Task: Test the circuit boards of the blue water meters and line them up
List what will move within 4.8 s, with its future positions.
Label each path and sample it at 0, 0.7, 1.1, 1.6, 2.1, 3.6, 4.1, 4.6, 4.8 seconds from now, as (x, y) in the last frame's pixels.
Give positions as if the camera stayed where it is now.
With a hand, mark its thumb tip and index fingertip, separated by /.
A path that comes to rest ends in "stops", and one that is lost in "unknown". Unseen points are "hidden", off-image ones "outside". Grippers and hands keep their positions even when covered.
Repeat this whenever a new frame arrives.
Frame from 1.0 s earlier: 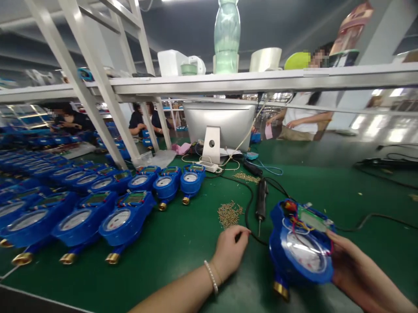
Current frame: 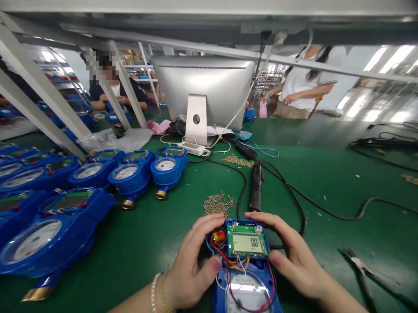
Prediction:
blue water meter: (244, 278) (243, 287) (243, 289) (244, 286) (247, 289) (241, 273) (243, 267) (266, 284) (265, 287)
LCD circuit board in blue holder: (248, 241) (243, 242) (244, 242) (244, 241) (247, 243) hidden hidden (297, 217) (297, 212)
left hand: (218, 259)/(222, 225) (217, 254)/(221, 230) (218, 255)/(225, 229) (222, 258)/(226, 226) (231, 279)/(228, 224) (213, 255)/(221, 234) (220, 258)/(224, 235) (269, 296)/(251, 266) (274, 288)/(251, 260)
right hand: (268, 254)/(253, 219) (261, 259)/(252, 219) (261, 260)/(252, 220) (264, 257)/(252, 218) (261, 262)/(251, 219) unknown

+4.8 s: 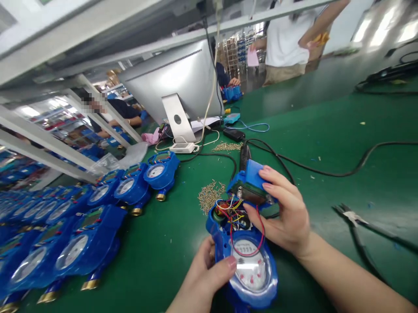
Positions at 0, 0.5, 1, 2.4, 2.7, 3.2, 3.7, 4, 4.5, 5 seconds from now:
blue water meter: (243, 254) (179, 230) (181, 241) (165, 251) (235, 265) (293, 265) (293, 265) (293, 265) (290, 272) (233, 280)
LCD circuit board in blue holder: (253, 185) (230, 208) (222, 214) (226, 214) (277, 192) (289, 184) (287, 182) (287, 183) (288, 188) (260, 214)
left hand: (238, 253)/(232, 234) (186, 253)/(172, 230) (180, 260)/(172, 234) (170, 263)/(154, 233) (216, 258)/(226, 244) (250, 288)/(252, 274) (226, 255)/(228, 259) (211, 196)/(214, 195) (286, 263)/(260, 217) (215, 263)/(210, 229)
right hand: (248, 206)/(265, 186) (231, 224)/(231, 196) (226, 233)/(221, 211) (227, 233)/(228, 209) (279, 194)/(287, 172) (295, 166)/(286, 167) (293, 166)/(286, 167) (295, 166)/(285, 168) (299, 170)/(287, 170) (266, 212)/(264, 199)

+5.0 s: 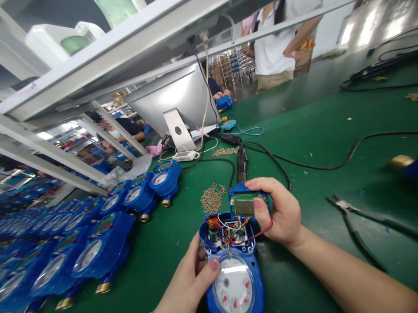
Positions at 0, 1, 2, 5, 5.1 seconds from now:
blue water meter: (233, 270) (224, 247) (216, 248) (225, 244) (223, 245)
LCD circuit board in blue holder: (248, 203) (207, 198) (209, 204) (198, 213) (199, 211)
left hand: (214, 252)/(210, 226) (208, 206)/(209, 196) (206, 209)/(209, 201) (199, 221)/(199, 210) (198, 218)/(200, 208)
right hand: (254, 202)/(250, 189) (237, 210)/(242, 225) (229, 224)/(228, 237) (234, 214)/(227, 217) (234, 210)/(224, 206)

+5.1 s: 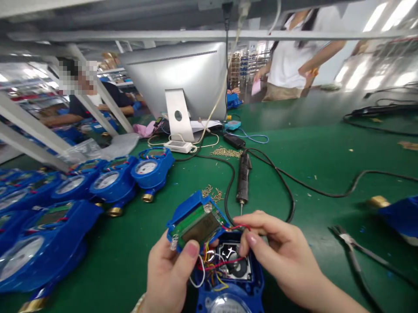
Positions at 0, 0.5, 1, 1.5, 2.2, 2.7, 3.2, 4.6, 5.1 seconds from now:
blue water meter: (229, 283) (229, 299) (229, 299) outside (225, 306) (225, 306) (225, 308) (229, 292) (229, 292)
LCD circuit board in blue holder: (197, 223) (201, 215) (216, 223) (244, 290) (256, 225) (257, 265) (262, 258) (271, 275) outside
left hand: (197, 237)/(198, 217) (194, 226)/(200, 209) (198, 237)/(215, 217) (198, 239)/(213, 257) (158, 233)/(170, 243) (174, 213)/(186, 219) (207, 302)/(223, 247) unknown
right hand: (249, 234)/(235, 226) (248, 236)/(242, 222) (254, 235)/(250, 208) (244, 262)/(233, 232) (259, 221)/(256, 211) (253, 230)/(240, 217) (257, 231)/(248, 229) (274, 243)/(265, 246) unknown

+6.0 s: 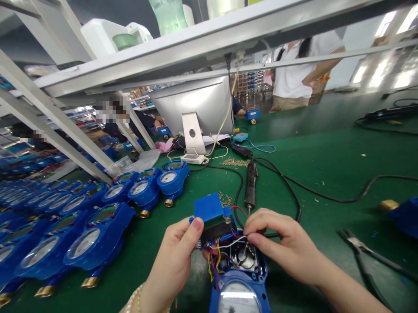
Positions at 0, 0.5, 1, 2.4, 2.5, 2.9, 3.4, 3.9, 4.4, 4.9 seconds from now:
blue water meter: (238, 283) (238, 283) (238, 283) (238, 283) (238, 283) (238, 283) (233, 256) (230, 253) stops
LCD circuit board in blue holder: (213, 218) (217, 209) (209, 218) (212, 195) (207, 197) (217, 202) (233, 209) (234, 209) (240, 209) (238, 213)
left hand: (201, 218)/(216, 225) (198, 212)/(216, 210) (185, 219)/(208, 216) (193, 195)/(209, 193) (193, 191)/(209, 191) (200, 191)/(214, 202) (228, 232)/(223, 196) (228, 229)/(228, 202) (224, 232)/(225, 226) (229, 236)/(232, 248)
right hand: (249, 236)/(247, 240) (251, 225)/(246, 228) (240, 251)/(240, 254) (233, 197)/(233, 202) (238, 189)/(238, 185) (229, 197)/(227, 187) (248, 204)/(249, 196) (247, 199)/(250, 198) (254, 202)/(259, 201) (254, 206)/(256, 203)

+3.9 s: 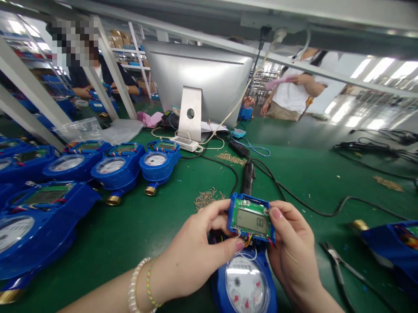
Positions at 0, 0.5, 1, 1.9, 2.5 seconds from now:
left hand: (246, 244)/(243, 208) (238, 246)/(244, 240) (242, 250)/(244, 266) (231, 233)/(234, 243) (242, 245)/(235, 192)
right hand: (272, 210)/(271, 208) (278, 215)/(280, 213) (277, 219)/(279, 215) (273, 211)/(270, 210) (273, 213)/(270, 213)

